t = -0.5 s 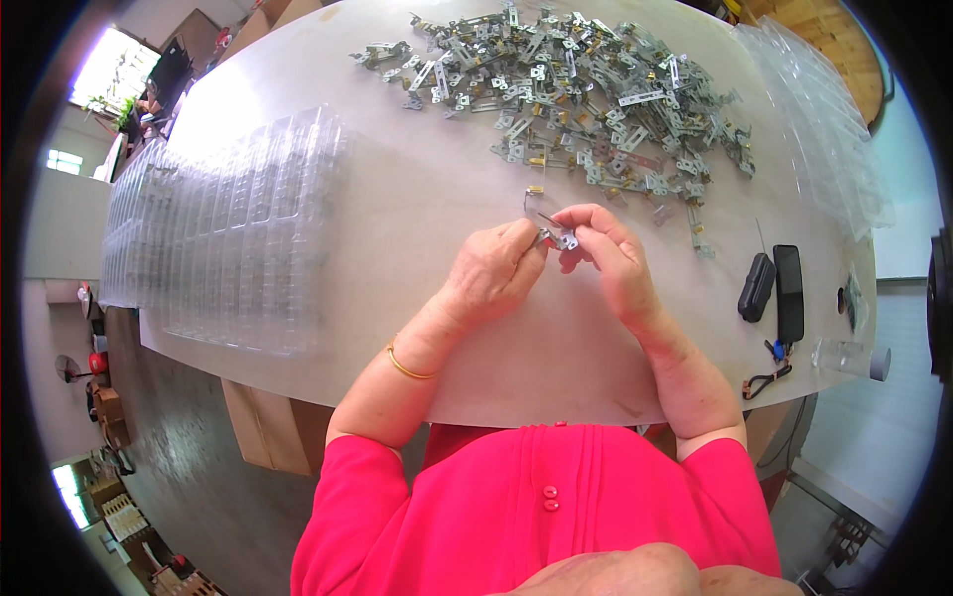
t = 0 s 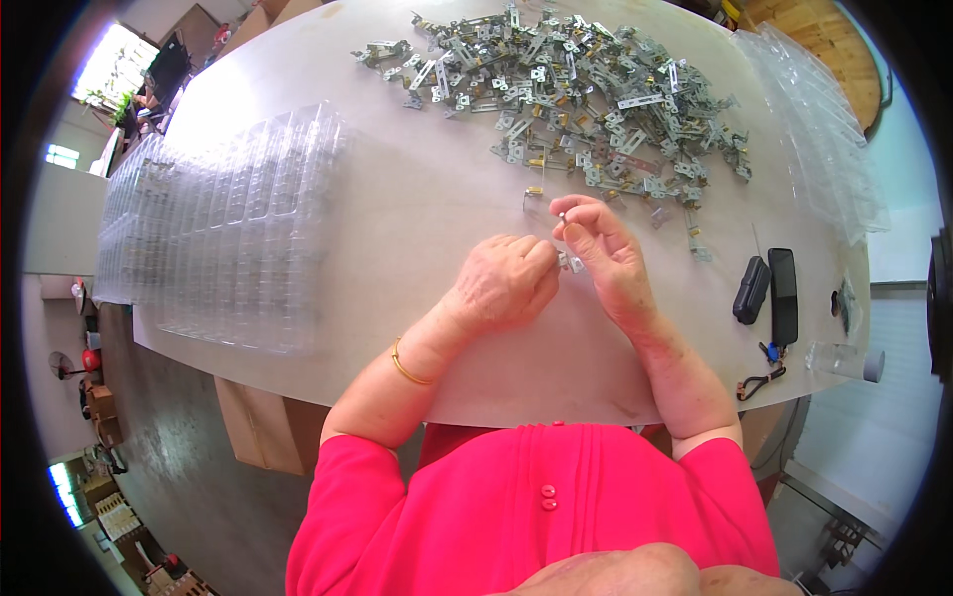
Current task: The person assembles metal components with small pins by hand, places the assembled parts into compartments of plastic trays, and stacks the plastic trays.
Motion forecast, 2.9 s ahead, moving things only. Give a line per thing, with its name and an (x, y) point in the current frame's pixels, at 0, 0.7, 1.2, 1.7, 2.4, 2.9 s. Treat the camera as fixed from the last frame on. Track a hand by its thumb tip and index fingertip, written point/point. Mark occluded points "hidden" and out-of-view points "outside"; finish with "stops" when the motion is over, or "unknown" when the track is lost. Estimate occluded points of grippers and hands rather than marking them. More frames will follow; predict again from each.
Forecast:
silver metal bracket: (566, 259) (558, 220) (540, 205) (535, 201) (542, 208) (490, 183)
left hand: (545, 261)/(537, 262) (538, 241)/(550, 229) (539, 237)/(538, 203) (537, 233)/(524, 193) (539, 237)/(524, 205) (489, 202)/(476, 186)
right hand: (570, 231)/(564, 225) (584, 214)/(578, 209) (567, 228)/(569, 212) (574, 227)/(573, 214) (566, 231)/(566, 223) (565, 226)/(567, 218)

